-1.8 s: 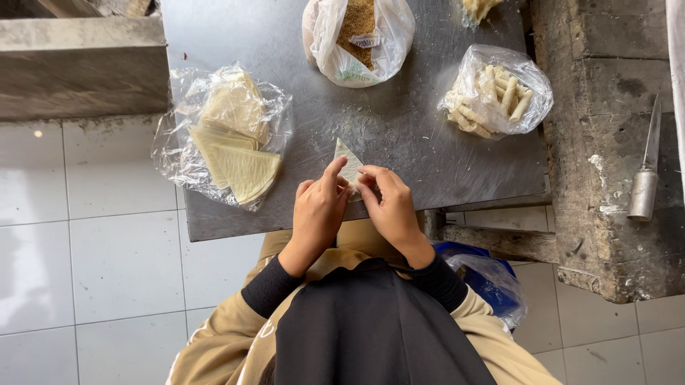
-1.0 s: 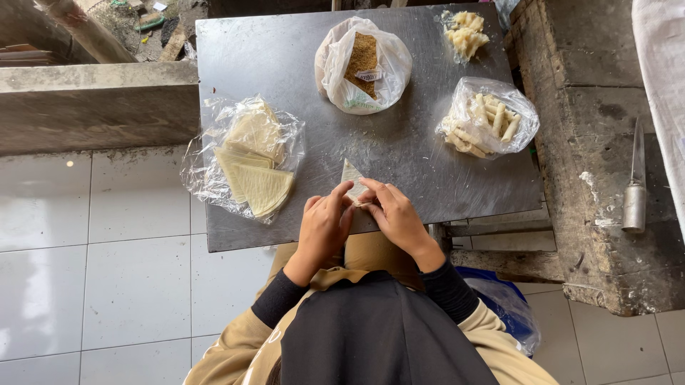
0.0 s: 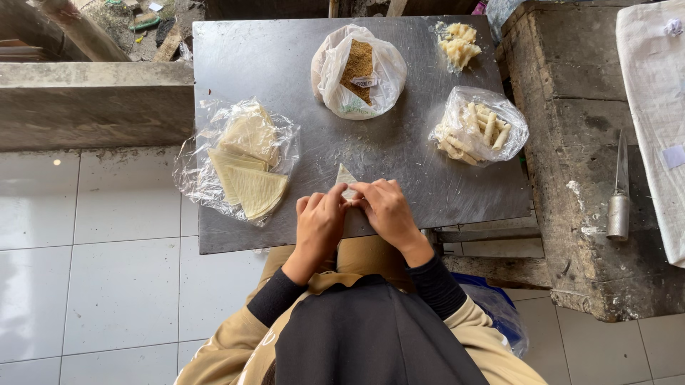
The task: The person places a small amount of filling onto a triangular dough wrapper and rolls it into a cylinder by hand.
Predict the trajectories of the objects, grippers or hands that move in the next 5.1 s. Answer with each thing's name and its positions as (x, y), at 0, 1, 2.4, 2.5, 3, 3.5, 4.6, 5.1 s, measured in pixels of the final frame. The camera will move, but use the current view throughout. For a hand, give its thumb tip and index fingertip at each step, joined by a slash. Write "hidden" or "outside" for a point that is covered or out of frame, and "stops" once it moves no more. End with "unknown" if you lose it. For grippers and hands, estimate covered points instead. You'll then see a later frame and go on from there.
triangular dough wrapper: hidden hidden hidden hidden (255, 183) (255, 183) (340, 170) (345, 178)
left hand: (348, 202)/(343, 183) (344, 193)/(338, 173) (337, 172)/(320, 142) (332, 169)/(315, 138) (335, 187)/(329, 163) (257, 185)/(231, 167) (349, 187)/(353, 168) (339, 198)/(335, 175)
right hand: (354, 200)/(351, 184) (353, 192)/(353, 166) (341, 171)/(351, 149) (345, 160)/(356, 139) (353, 180)/(347, 167) (490, 122)/(505, 108) (490, 69)/(469, 60) (483, 77)/(458, 69)

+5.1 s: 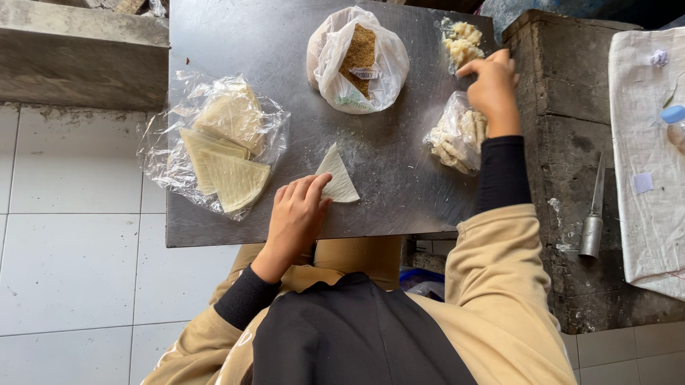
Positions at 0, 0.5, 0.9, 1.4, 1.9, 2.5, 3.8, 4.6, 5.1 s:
small printed paper scoop: (364, 73) (364, 73) (364, 73) (364, 73) (369, 71) (361, 58) (382, 73) stops
left hand: (328, 199)/(326, 175) (325, 197)/(321, 174) (323, 196)/(321, 175) (324, 195)/(321, 176) (321, 191)/(307, 167) (315, 190)/(309, 167) (322, 189)/(313, 164) (330, 182)/(324, 158) (328, 184)/(328, 160)
right hand: (484, 86)/(460, 73) (360, 154)/(337, 148) (360, 159)/(335, 139) (363, 151)/(337, 143) (369, 72)/(364, 45) (367, 50)/(368, 33) (396, 97)/(404, 73) (373, 151)/(374, 133) (349, 184)/(352, 162)

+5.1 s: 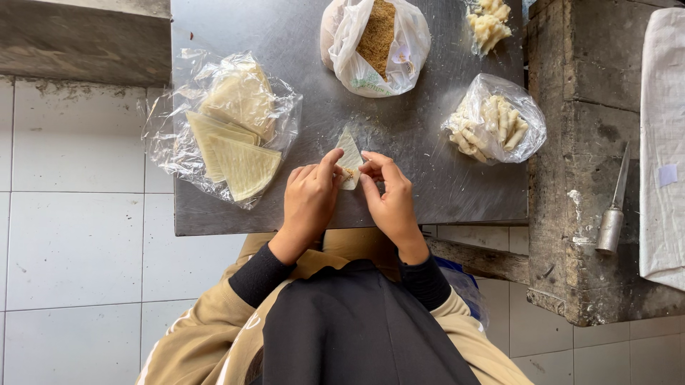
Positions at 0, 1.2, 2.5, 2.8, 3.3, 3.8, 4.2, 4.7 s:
triangular dough wrapper: (348, 163) (352, 150) (348, 150) (349, 164) (346, 145) (397, 110) hidden hidden
left hand: (338, 175)/(339, 150) (341, 161)/(347, 135) (335, 156)/(340, 133) (341, 167)/(336, 143) (328, 118)/(318, 82) (272, 172)/(253, 141) (236, 170)/(191, 144) (208, 173)/(193, 146)
right hand: (360, 175)/(364, 153) (350, 166)/(353, 127) (353, 160)/(362, 131) (355, 163)/(364, 133) (352, 115)/(367, 93) (403, 120)/(403, 105) (517, 127)/(540, 109) (288, 196)/(273, 176)

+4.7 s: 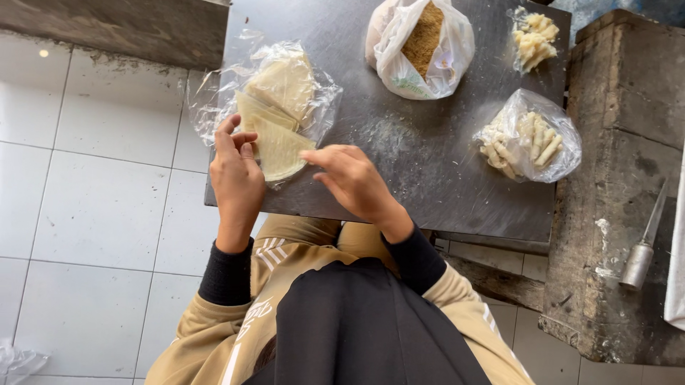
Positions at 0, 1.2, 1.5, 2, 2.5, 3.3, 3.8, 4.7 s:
triangular dough wrapper: (280, 150) (280, 150) (380, 154) (384, 155) (383, 150) stops
small printed paper scoop: (449, 58) (449, 58) (449, 58) (449, 58) (449, 58) (443, 69) (420, 57) hidden
left hand: (244, 145)/(235, 117) (365, 186)/(366, 153) (367, 191)/(371, 162) (368, 189)/(374, 165) (367, 185)/(373, 162) (363, 167)/(361, 137) (363, 164)/(360, 137) (358, 161)/(356, 135)
right hand: (318, 178)/(307, 155) (526, 84)/(513, 59) (539, 89)/(520, 65) (526, 102)/(507, 85) (419, 134)/(393, 118) (444, 71)/(456, 46) (422, 48)/(427, 24) (383, 162)/(373, 144)

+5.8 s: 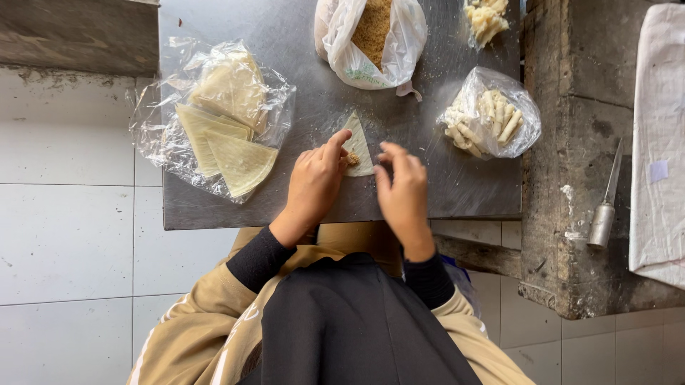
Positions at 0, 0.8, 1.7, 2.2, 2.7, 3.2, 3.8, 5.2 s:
triangular dough wrapper: (355, 150) (352, 144) (351, 138) (353, 141) (354, 142) (354, 145) (348, 151) (343, 157)
left hand: (343, 160)/(345, 131) (342, 158)/(343, 128) (342, 160)/(343, 130) (340, 159)/(352, 136) (340, 139)/(350, 116) (345, 153)/(352, 126) (342, 160)/(341, 136) (340, 162)/(332, 139)
right hand: (377, 165)/(384, 145) (370, 166)/(383, 137) (352, 158)/(364, 135) (349, 175)/(362, 131) (357, 147)/(366, 110) (355, 160)/(372, 124) (353, 161)/(361, 133) (350, 158)/(361, 131)

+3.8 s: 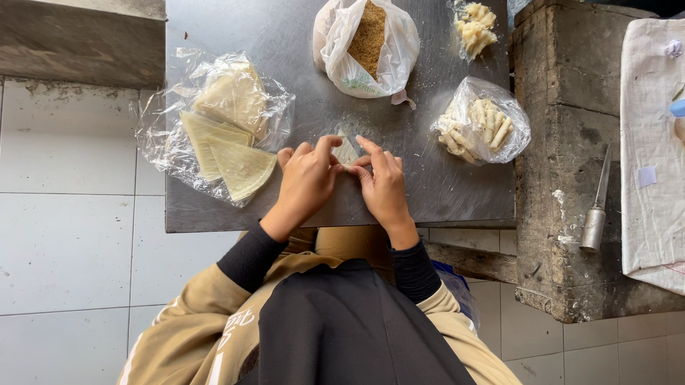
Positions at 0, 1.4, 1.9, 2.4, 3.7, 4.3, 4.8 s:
left hand: (340, 165)/(339, 141) (338, 167)/(330, 144) (335, 162)/(335, 140) (337, 135)/(323, 96) (225, 163)/(176, 136) (219, 188)/(181, 151) (230, 201)/(194, 158)
right hand: (350, 166)/(358, 138) (348, 163)/(358, 136) (347, 165)/(354, 138) (342, 133)/(363, 104) (444, 125)/(456, 113) (253, 193)/(228, 174) (243, 198)/(221, 173)

